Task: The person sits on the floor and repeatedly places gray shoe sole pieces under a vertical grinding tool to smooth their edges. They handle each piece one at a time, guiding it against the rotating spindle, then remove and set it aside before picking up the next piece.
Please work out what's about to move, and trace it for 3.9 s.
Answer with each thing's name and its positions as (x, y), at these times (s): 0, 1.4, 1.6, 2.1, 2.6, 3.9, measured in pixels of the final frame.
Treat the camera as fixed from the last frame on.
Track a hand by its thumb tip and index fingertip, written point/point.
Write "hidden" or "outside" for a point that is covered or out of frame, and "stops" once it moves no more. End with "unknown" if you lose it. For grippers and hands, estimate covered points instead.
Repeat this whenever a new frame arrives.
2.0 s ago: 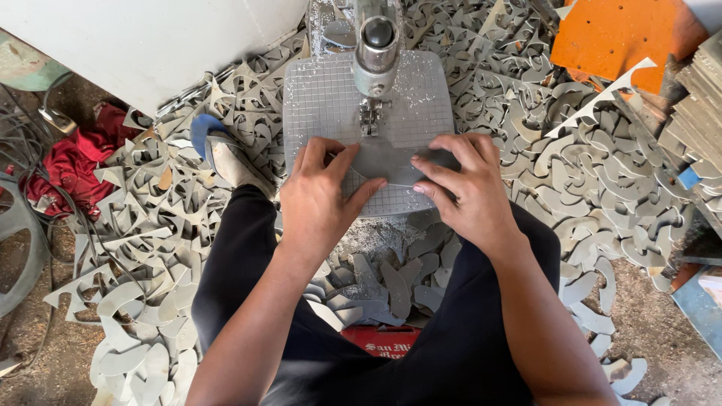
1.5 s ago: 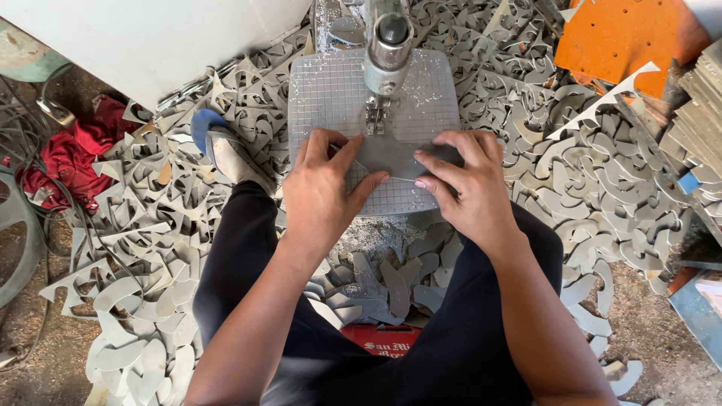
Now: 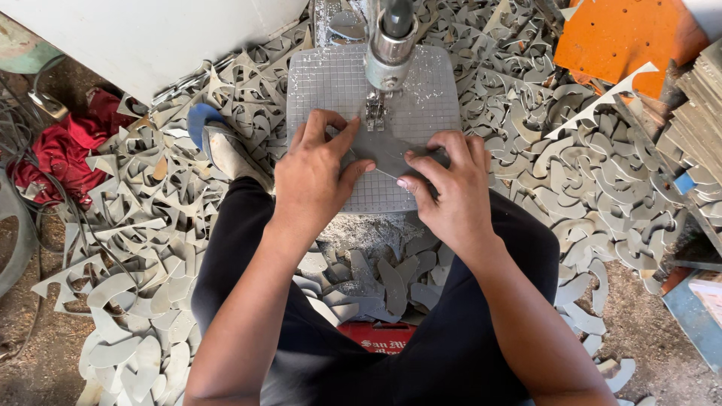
left hand: (373, 170)/(358, 121) (358, 154)/(349, 119) (367, 153)/(352, 116) (376, 154)/(352, 109) (372, 149)/(357, 99) (376, 147)/(357, 96)
right hand: (401, 182)/(409, 161) (383, 175)/(400, 154) (382, 173)/(400, 154) (377, 170)/(403, 143) (370, 165)/(406, 138) (370, 164)/(405, 139)

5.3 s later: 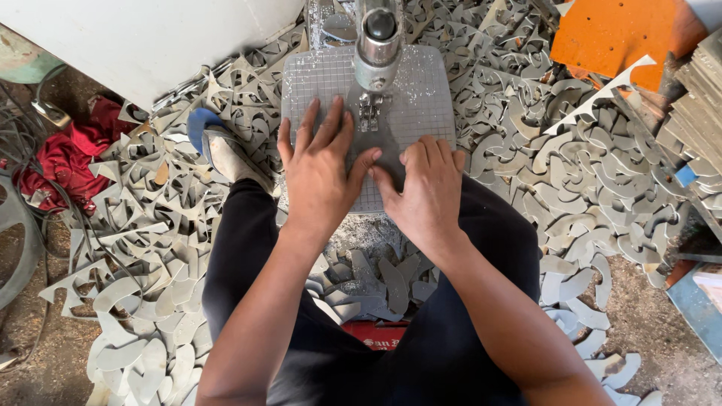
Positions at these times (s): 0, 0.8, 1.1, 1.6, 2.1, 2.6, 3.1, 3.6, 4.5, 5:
gray curved sole piece: (377, 139) (376, 145) (374, 143) (369, 141) (367, 138) (366, 137) (360, 130) (361, 120) (361, 112) (359, 105)
left hand: (376, 153)/(346, 114) (367, 149)/(351, 105) (364, 145)/(353, 102) (374, 167)/(347, 125) (379, 176)/(343, 119) (368, 173)/(347, 110) (354, 164)/(339, 106) (341, 151)/(334, 112) (337, 132)/(329, 106) (340, 117)/(328, 91)
right hand: (377, 173)/(402, 165) (380, 196)/(387, 159) (371, 195)/(399, 121) (362, 191)/(394, 117) (365, 191)/(394, 122) (374, 182)/(398, 120) (381, 176)/(399, 125) (387, 176)/(399, 130) (388, 174)/(398, 138) (387, 174)/(393, 138)

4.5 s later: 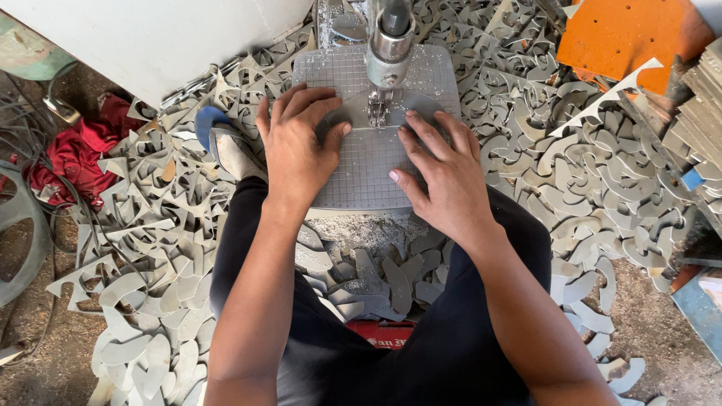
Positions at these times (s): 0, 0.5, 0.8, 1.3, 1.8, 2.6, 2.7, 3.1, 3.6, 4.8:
gray curved sole piece: (370, 111) (369, 103) (358, 88) (334, 109) (351, 169) hidden hidden hidden hidden hidden
gray rounded sole piece: hidden hidden hidden hidden hidden hidden hidden hidden (437, 234) (391, 147)
left hand: (346, 130)/(339, 104) (349, 115)/(337, 89) (347, 102)/(327, 89) (369, 180)/(335, 186) (351, 195)/(356, 185) (388, 283)/(390, 268) (390, 266)/(388, 251) (389, 263)/(397, 255) (410, 229)/(417, 214) (369, 175)/(350, 138)
right hand: (396, 172)/(406, 136) (394, 172)/(402, 136) (402, 164)/(410, 133) (449, 145)/(449, 125) (377, 219)/(387, 178) (407, 301)/(414, 286) (407, 300)/(414, 284) (408, 264)/(420, 250) (459, 205)/(449, 189) (418, 166)/(435, 129)

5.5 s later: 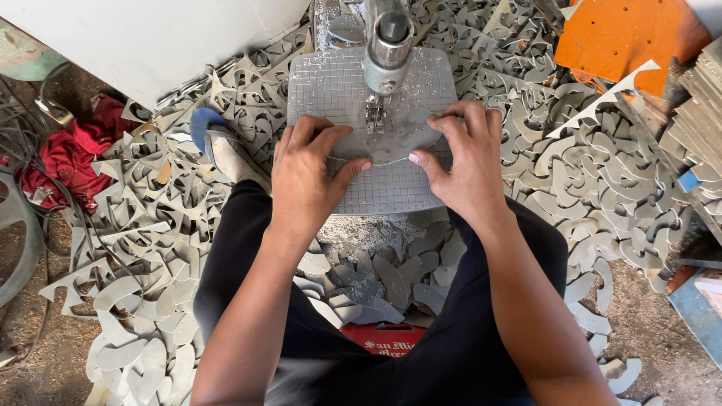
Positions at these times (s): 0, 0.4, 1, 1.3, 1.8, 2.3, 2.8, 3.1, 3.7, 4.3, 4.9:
left hand: (368, 168)/(347, 129) (367, 166)/(346, 128) (364, 161)/(349, 120) (361, 158)/(346, 117) (356, 151)/(339, 133) (348, 140)/(336, 106) (383, 148)/(339, 98) (380, 148)/(342, 89) (384, 156)/(351, 105) (384, 159)/(356, 96) (373, 154)/(360, 92)
right hand: (414, 158)/(433, 126) (412, 156)/(433, 125) (410, 157)/(435, 129) (407, 157)/(434, 133) (404, 159)/(431, 139) (390, 165)/(426, 132) (394, 174)/(420, 132) (400, 176)/(420, 142) (386, 177)/(421, 151) (399, 182)/(419, 154) (382, 182)/(411, 157)

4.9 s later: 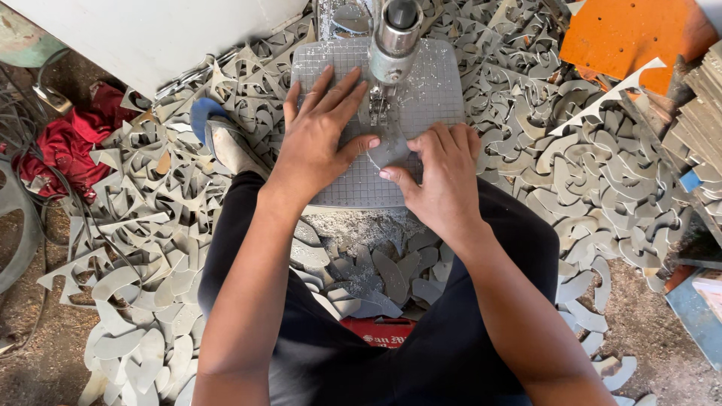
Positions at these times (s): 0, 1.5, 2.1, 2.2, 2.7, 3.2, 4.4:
gray rounded sole piece: (381, 126) (382, 126) (380, 121) (381, 121) (382, 114) (382, 109) (381, 96)
left hand: (376, 148)/(364, 84) (384, 167)/(356, 108) (377, 159)/(357, 104) (376, 158)/(358, 105) (368, 152)/(357, 103) (365, 148)/(361, 105) (364, 134)/(361, 98)
right hand: (384, 176)/(413, 151) (385, 183)/(404, 99) (385, 168)/(408, 99) (385, 168)/(409, 99) (386, 168)/(411, 103) (386, 165)/(411, 107) (385, 157)/(415, 102)

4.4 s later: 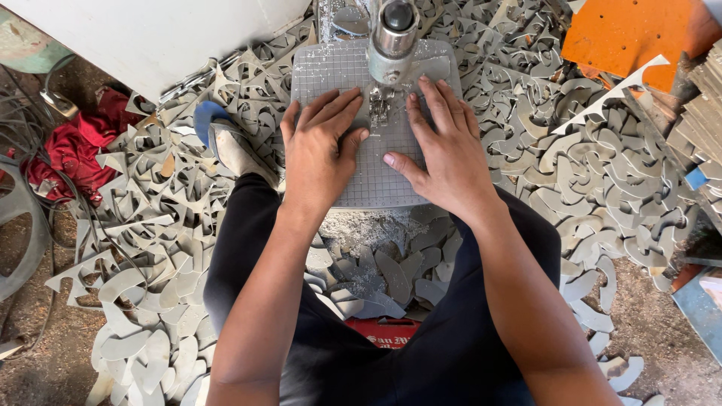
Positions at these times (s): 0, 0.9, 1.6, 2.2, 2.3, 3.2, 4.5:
gray rounded sole piece: (381, 97) (380, 89) (380, 83) (368, 75) (364, 75) (346, 33) (348, 142)
left hand: (365, 135)/(361, 99) (364, 126)/(369, 99) (364, 118)/(369, 94) (350, 112)/(350, 93) (348, 116)/(345, 98) (340, 113)/(337, 77) (357, 204)/(362, 157)
right hand: (387, 157)/(416, 102) (387, 153)/(415, 99) (386, 149)/(419, 96) (390, 149)/(402, 102) (398, 153)/(409, 108) (417, 133)/(404, 103) (426, 164)/(422, 162)

